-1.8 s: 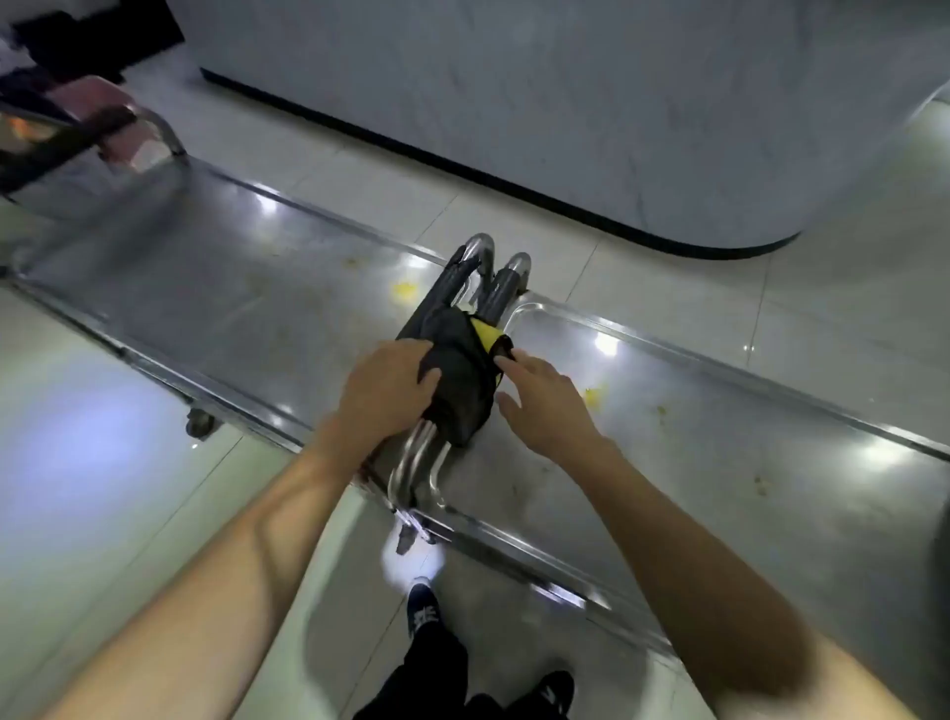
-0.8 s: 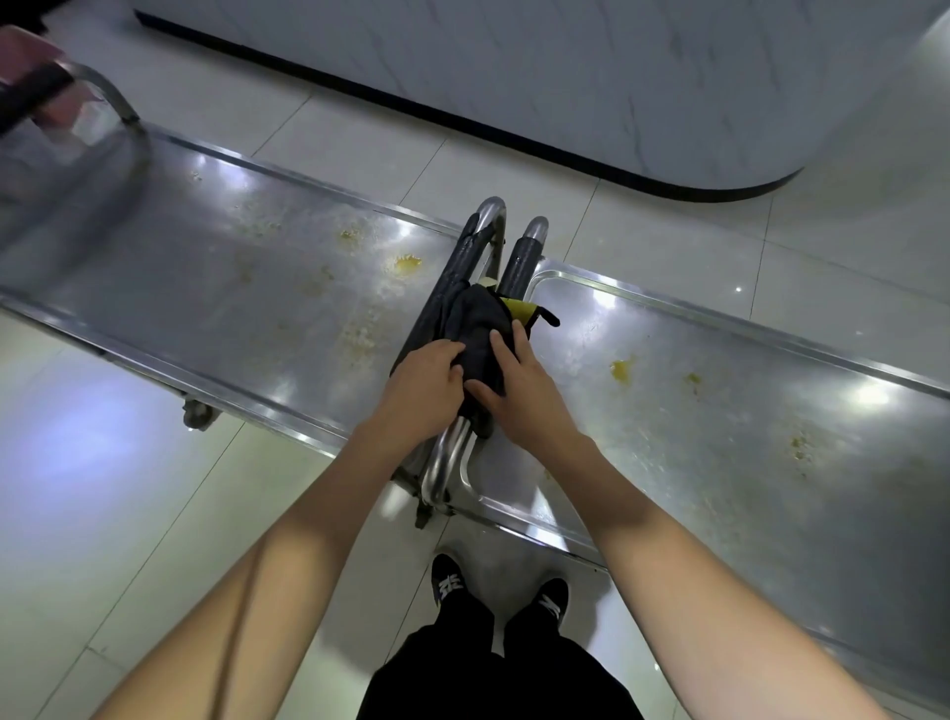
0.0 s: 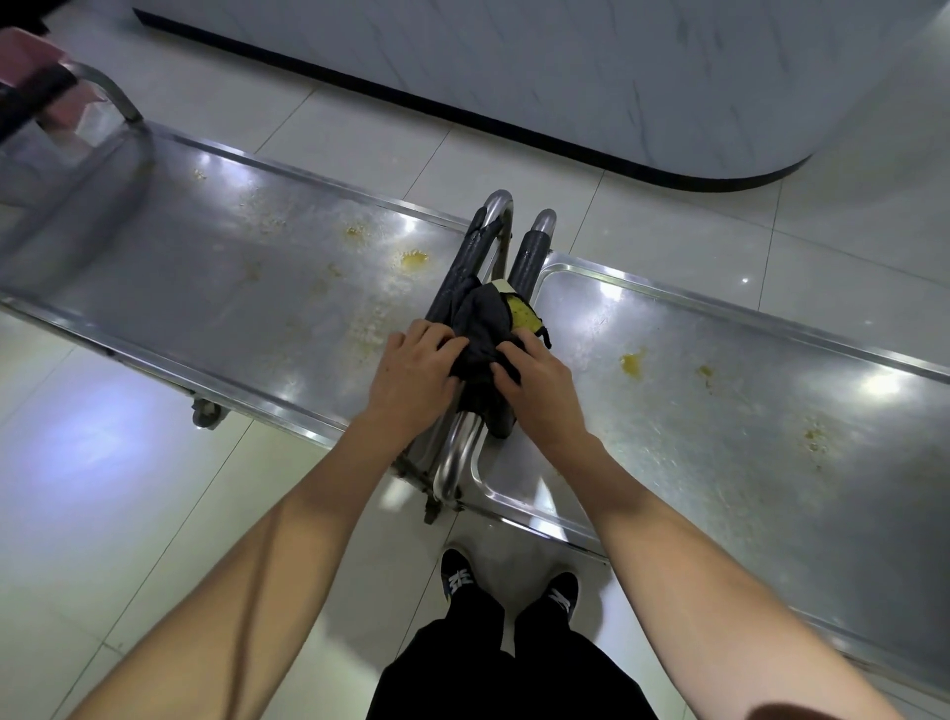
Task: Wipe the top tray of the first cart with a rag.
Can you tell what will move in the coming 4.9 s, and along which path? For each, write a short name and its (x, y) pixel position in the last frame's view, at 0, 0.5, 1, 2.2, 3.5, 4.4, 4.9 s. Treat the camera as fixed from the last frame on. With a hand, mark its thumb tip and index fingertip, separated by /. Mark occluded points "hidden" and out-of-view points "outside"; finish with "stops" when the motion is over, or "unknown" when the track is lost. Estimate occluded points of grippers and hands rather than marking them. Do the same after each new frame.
dark gray and yellow rag: (490, 336) (515, 341) (604, 363) (653, 315) (582, 294) (656, 307) (790, 350)
left hand: (451, 380)/(457, 346) (499, 328)/(501, 306) (595, 321)/(607, 302) (619, 327)/(614, 306) (551, 364)/(547, 342) (612, 364)/(599, 340) (619, 367)/(604, 346)
right hand: (497, 365)/(501, 357) (503, 365)/(535, 316) (614, 351)/(629, 305) (669, 327)/(664, 301) (561, 311)/(564, 287) (646, 322)/(648, 298) (776, 363)/(786, 341)

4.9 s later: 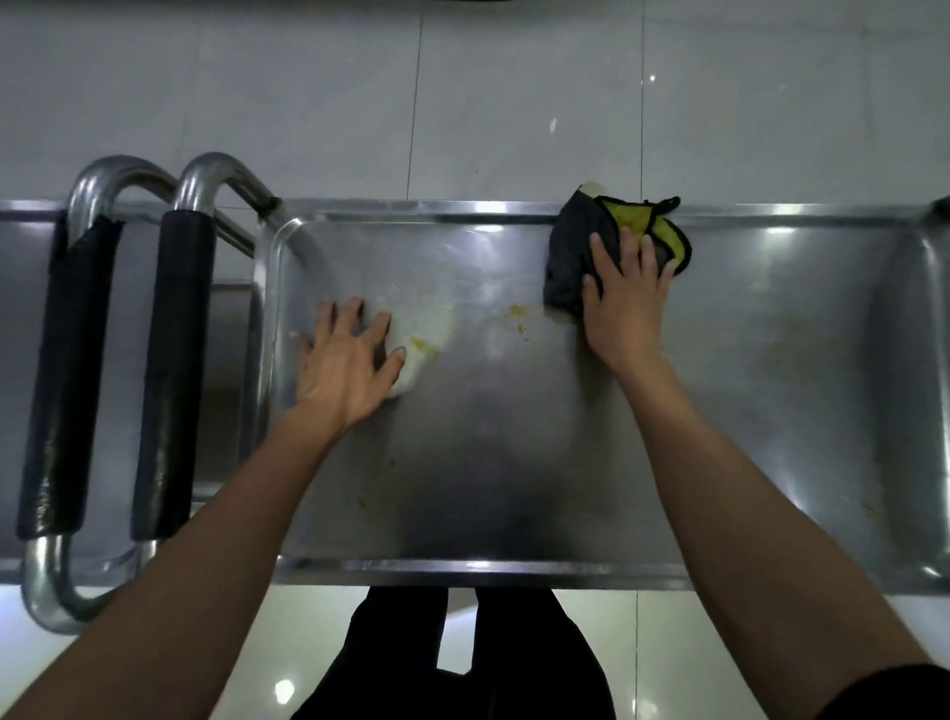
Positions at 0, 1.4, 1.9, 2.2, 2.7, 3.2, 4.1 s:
dark gray and yellow rag: (609, 249) (388, 319) (610, 330) (647, 344) (449, 377) (362, 383) (639, 393)
left hand: (399, 351)/(383, 322) (341, 412)/(306, 374) (460, 429)/(457, 401) (436, 443)/(432, 422) (333, 461)/(328, 427) (334, 483)/(319, 443) (492, 412)/(488, 397)
right hand: (593, 274)/(603, 237) (380, 350)/(371, 309) (596, 360)/(596, 318) (627, 374)/(630, 331) (435, 413)/(424, 371) (363, 420)/(343, 383) (623, 426)/(621, 383)

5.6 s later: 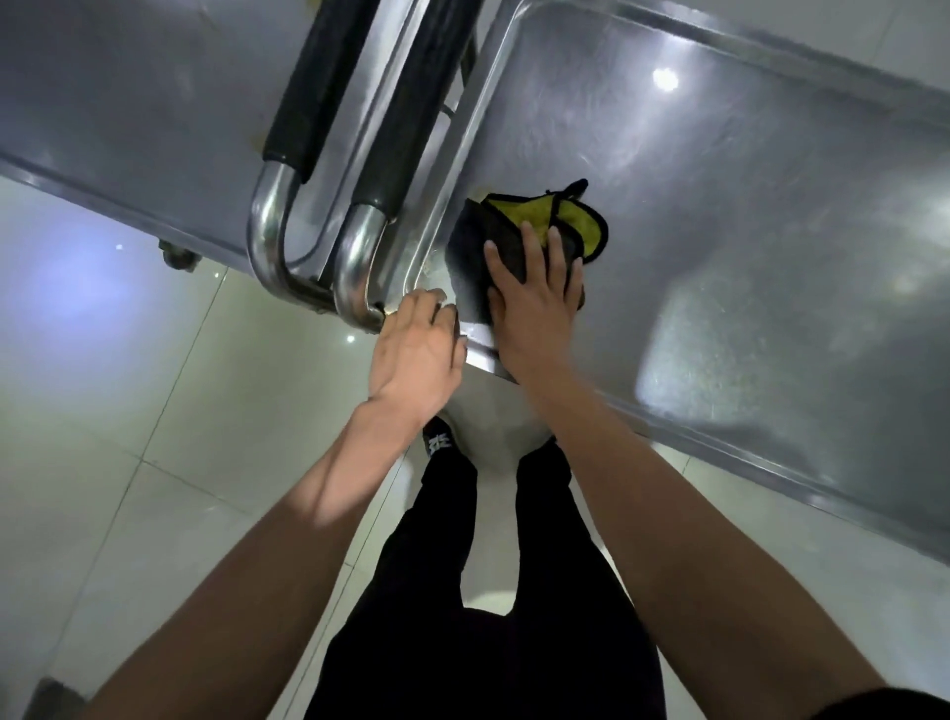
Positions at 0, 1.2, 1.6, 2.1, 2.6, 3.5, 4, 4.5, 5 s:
dark gray and yellow rag: (518, 249) (504, 300) (629, 326) (839, 364) (693, 275) (903, 260) (934, 167) (945, 142) outside
left hand: (457, 336)/(442, 316) (448, 382)/(440, 368) (535, 370)/(540, 357) (657, 349)/(650, 327) (624, 325)/(617, 323) (791, 282)/(784, 251) (846, 214)/(838, 178) (849, 196)/(841, 169) outside/(949, 182)
right hand: (499, 286)/(496, 246) (490, 344)/(483, 300) (611, 362)/(607, 319) (800, 395)/(819, 347) (665, 322)/(665, 266) (862, 292)/(887, 241) (897, 198)/(925, 138) (908, 170)/(925, 112) outside

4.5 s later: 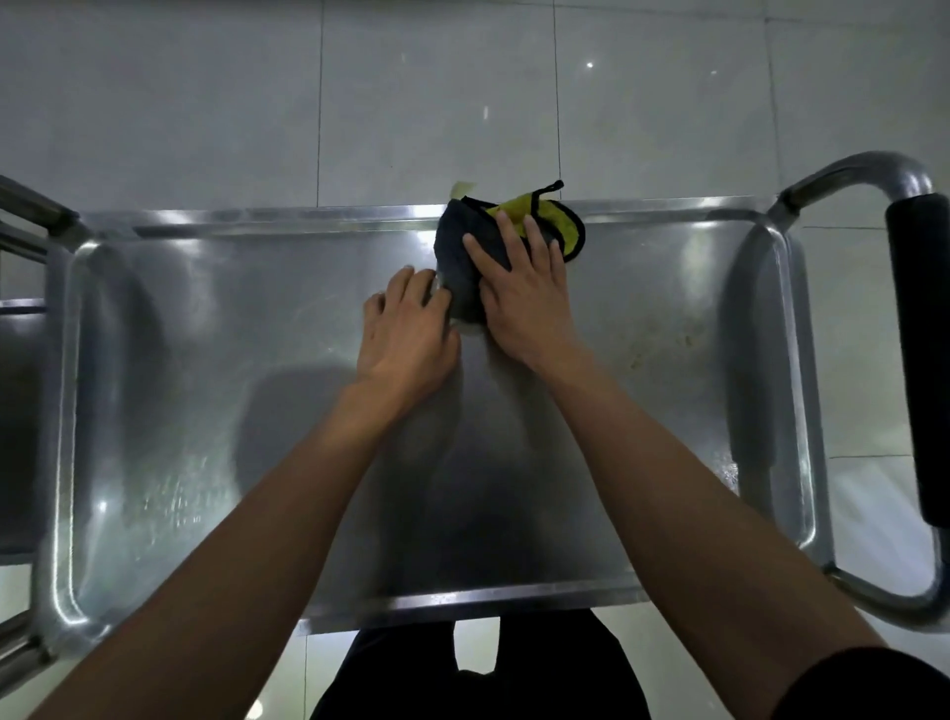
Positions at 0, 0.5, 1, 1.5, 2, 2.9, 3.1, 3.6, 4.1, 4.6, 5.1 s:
dark gray and yellow rag: (503, 251) (603, 242) (757, 237) (660, 279) (586, 317) (769, 343) (715, 363) (551, 387) (671, 413) (777, 439) (574, 486)
left hand: (450, 326)/(441, 298) (537, 316)/(526, 279) (543, 318)/(545, 278) (526, 350)/(510, 298) (514, 369)/(508, 332) (534, 412)/(510, 377) (524, 414)/(496, 378) (495, 469)/(480, 432) (523, 470)/(516, 459) (552, 519)/(544, 472) (502, 555)/(494, 516)
right hand: (490, 282)/(476, 232) (588, 272)/(581, 227) (739, 262)/(741, 221) (632, 316)/(629, 268) (569, 355)/(556, 305) (746, 374)/(749, 327) (686, 395)/(685, 346) (538, 426)/(521, 376) (652, 447)/(644, 397) (753, 474)/(755, 422) (562, 525)/(540, 477)

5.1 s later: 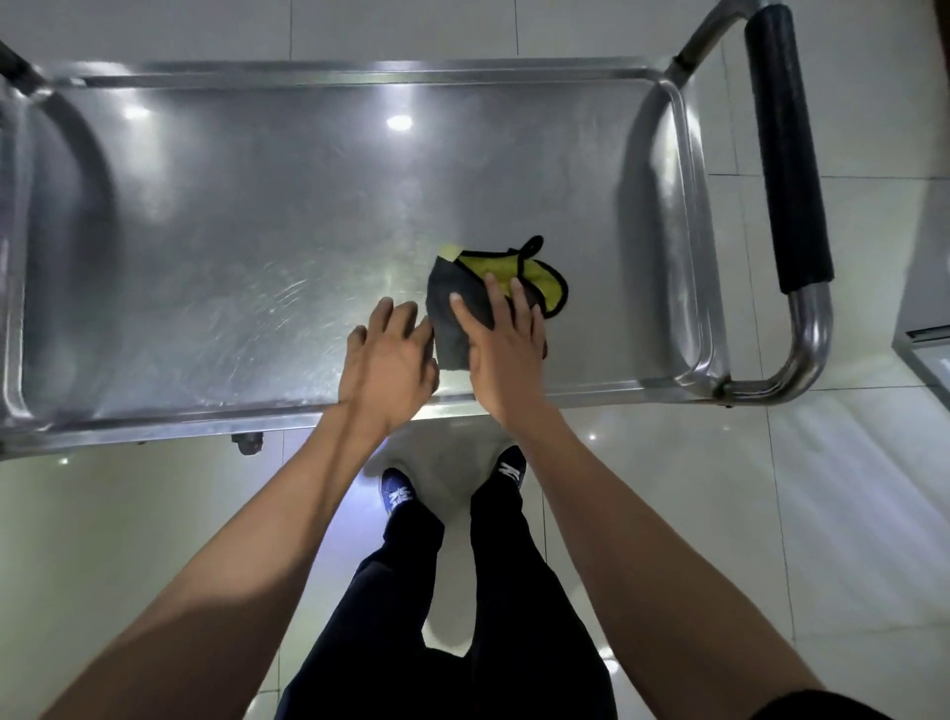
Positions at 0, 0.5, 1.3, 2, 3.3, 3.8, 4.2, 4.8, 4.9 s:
dark gray and yellow rag: (491, 306) (562, 316) (603, 361) (621, 376) (661, 267) (650, 110) (641, 72) (654, 265) (651, 289)
left hand: (424, 362)/(419, 335) (441, 375)/(437, 356) (474, 406)/(473, 388) (467, 434)/(479, 408) (575, 241)/(573, 195) (573, 225)/(571, 175) (572, 226)/(572, 172) (570, 228)/(566, 176) (568, 234)/(564, 181)
right hand: (483, 347)/(459, 295) (554, 352)/(536, 304) (585, 403)/(576, 351) (605, 416)/(601, 363) (640, 295)/(641, 248) (629, 135)/(624, 93) (620, 100)/(614, 57) (635, 298)/(625, 255) (631, 321)/(622, 278)

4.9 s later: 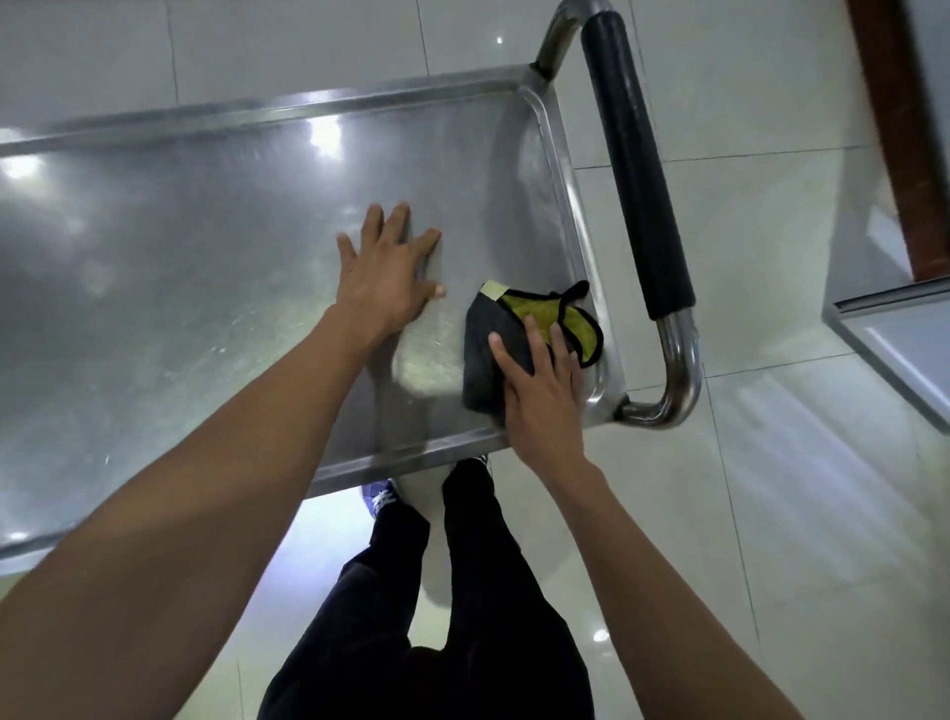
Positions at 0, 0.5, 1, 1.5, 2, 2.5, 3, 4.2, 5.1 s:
dark gray and yellow rag: (528, 344) (518, 373) (483, 244) (439, 103) (461, 205) (459, 393) (432, 330) (395, 267) (373, 333)
left hand: (440, 289)/(430, 231) (442, 289)/(432, 231) (405, 265)/(380, 211) (409, 255)/(375, 198) (386, 257)/(370, 205) (366, 296)/(340, 252) (354, 300)/(338, 253) (307, 324)/(290, 264) (288, 327)/(255, 263)
right hand: (511, 380)/(498, 335) (501, 403)/(488, 359) (471, 280)/(452, 236) (426, 128)/(405, 85) (452, 237)/(430, 197) (451, 431)/(429, 389) (423, 366)/(400, 325) (385, 304)/(362, 258) (357, 366)/(344, 324)

